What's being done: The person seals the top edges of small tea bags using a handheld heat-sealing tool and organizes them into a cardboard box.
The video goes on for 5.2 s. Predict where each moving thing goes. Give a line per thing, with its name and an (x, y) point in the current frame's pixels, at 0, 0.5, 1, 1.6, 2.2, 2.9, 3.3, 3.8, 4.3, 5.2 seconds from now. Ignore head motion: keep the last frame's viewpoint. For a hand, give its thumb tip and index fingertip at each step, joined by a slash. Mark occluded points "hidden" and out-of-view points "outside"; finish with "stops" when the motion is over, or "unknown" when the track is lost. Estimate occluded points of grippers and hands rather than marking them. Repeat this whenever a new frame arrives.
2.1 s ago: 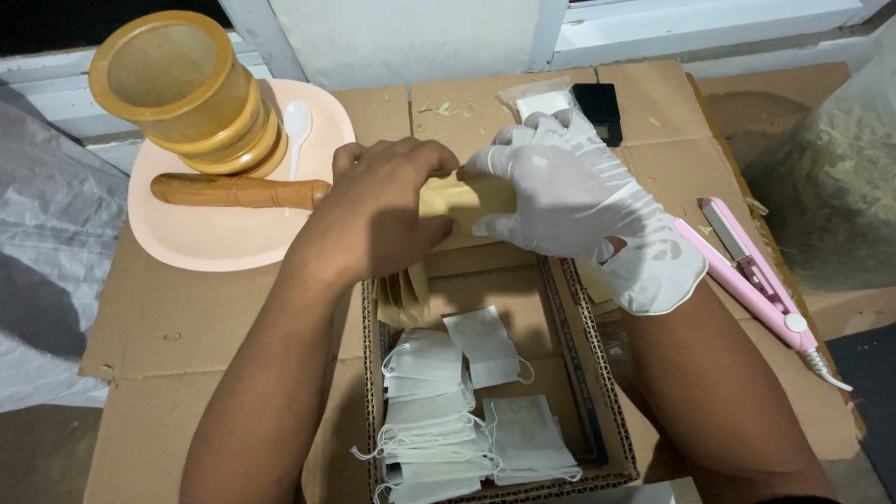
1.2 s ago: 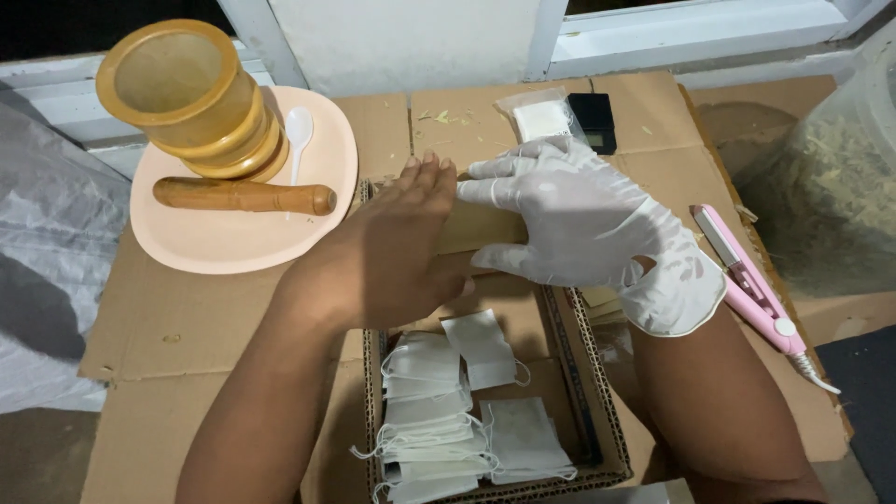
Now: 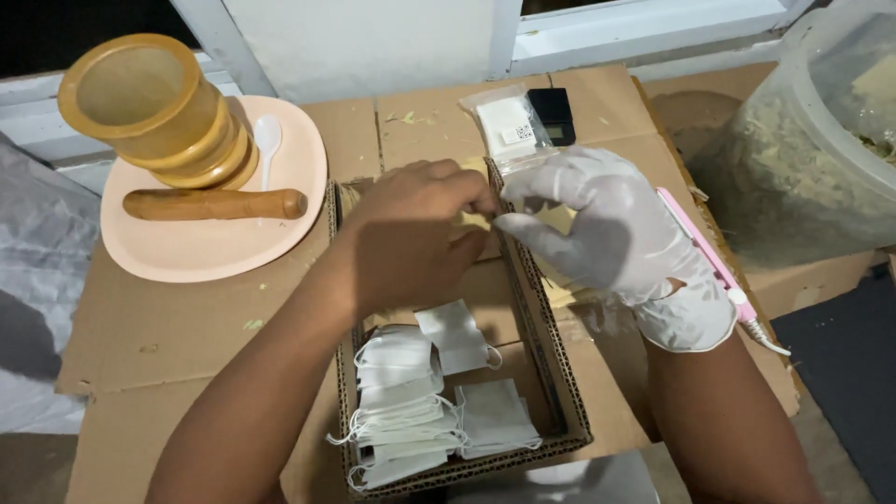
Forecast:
pink heat-sealing iron: (707, 256) (707, 256) (707, 256) (707, 256) (707, 256) (707, 256) (707, 256) (707, 256) (705, 250) (702, 239)
white drawstring tea bag: (454, 336) (454, 336) (454, 336) (442, 309) (425, 215) (434, 229) (435, 224) (455, 224) (447, 208) (447, 208)
left hand: (479, 233)/(494, 224) (495, 247)/(499, 224) (400, 317)/(417, 321) (405, 329)/(430, 269) (400, 235)/(403, 189) (403, 223)/(395, 211) (401, 226)/(393, 214) (463, 245)/(467, 221) (632, 236)/(650, 228) (639, 260)/(667, 204)
right hand: (501, 220)/(501, 195) (526, 222)/(526, 201) (462, 367)/(482, 332) (464, 310)/(459, 305) (440, 211)/(428, 204) (443, 221)/(441, 204) (449, 206)/(447, 187) (497, 235)/(491, 207) (661, 220)/(674, 190) (686, 267)/(705, 218)

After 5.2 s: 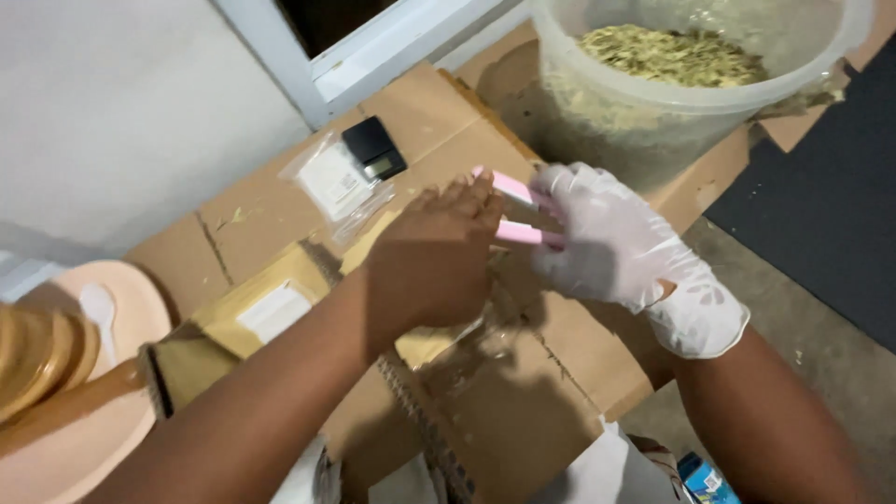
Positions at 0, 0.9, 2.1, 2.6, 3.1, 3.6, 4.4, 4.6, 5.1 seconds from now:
pink heat-sealing iron: (546, 220) (284, 252) (283, 263) (272, 273) (265, 273) (261, 279) (256, 278) stops
white drawstring tea bag: (274, 314) (265, 334) (246, 335) (252, 329) (253, 321) (259, 324) (252, 324) (237, 333) (241, 336)
left hand: (487, 276)/(496, 202) (237, 342)/(224, 330) (214, 344)/(217, 339) (239, 339)/(232, 347) (245, 345)/(233, 352) (254, 344)/(231, 357) (253, 345)/(234, 322) (220, 335)/(221, 318) (208, 324)/(225, 303)
right hand: (537, 260)/(537, 199) (292, 283)/(261, 259) (289, 297)/(268, 284) (276, 317)/(249, 288) (264, 307)/(243, 284) (255, 316)/(236, 293) (240, 335)/(230, 302) (249, 324)/(236, 295) (195, 314)/(252, 284)

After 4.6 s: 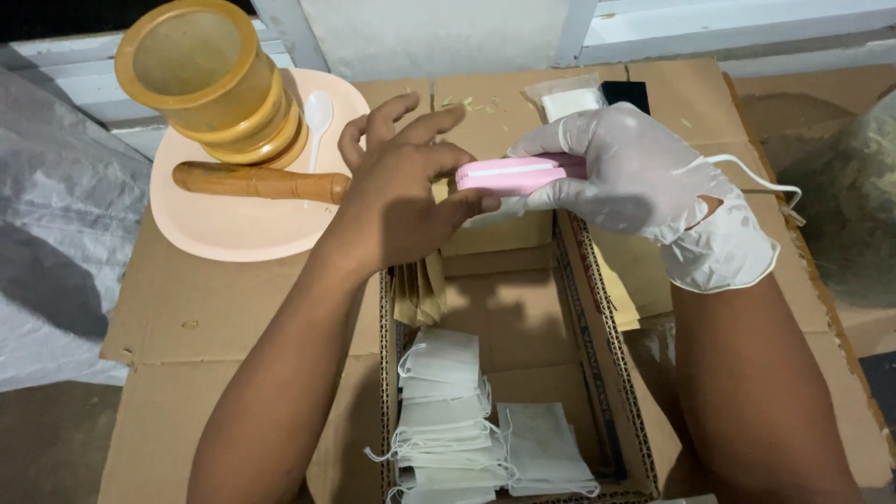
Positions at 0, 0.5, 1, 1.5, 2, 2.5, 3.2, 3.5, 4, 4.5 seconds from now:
pink heat-sealing iron: (557, 171) (551, 168) (543, 178) (530, 180) (530, 179) (543, 189) (545, 214) (538, 202) (534, 207) (530, 210)
white drawstring tea bag: (496, 210) (496, 214) (484, 215) (480, 221) (479, 218) (493, 231) (495, 249) (488, 245) (486, 240) (481, 242)
left hand: (503, 203)/(481, 189) (498, 188)/(482, 178) (483, 198)/(475, 184) (477, 207)/(474, 205) (471, 206)/(459, 192) (461, 219)/(460, 213) (449, 232)/(468, 246) (484, 227)/(473, 230) (470, 231)/(473, 218) (480, 227)/(483, 219)
right hand: (518, 208)/(506, 176) (498, 173)/(522, 175) (497, 206)/(524, 152) (487, 188)/(543, 173) (492, 187)/(533, 163) (495, 193)/(552, 182) (493, 213)/(544, 204) (492, 208)/(540, 192) (493, 212)/(528, 194) (492, 218)/(509, 187)

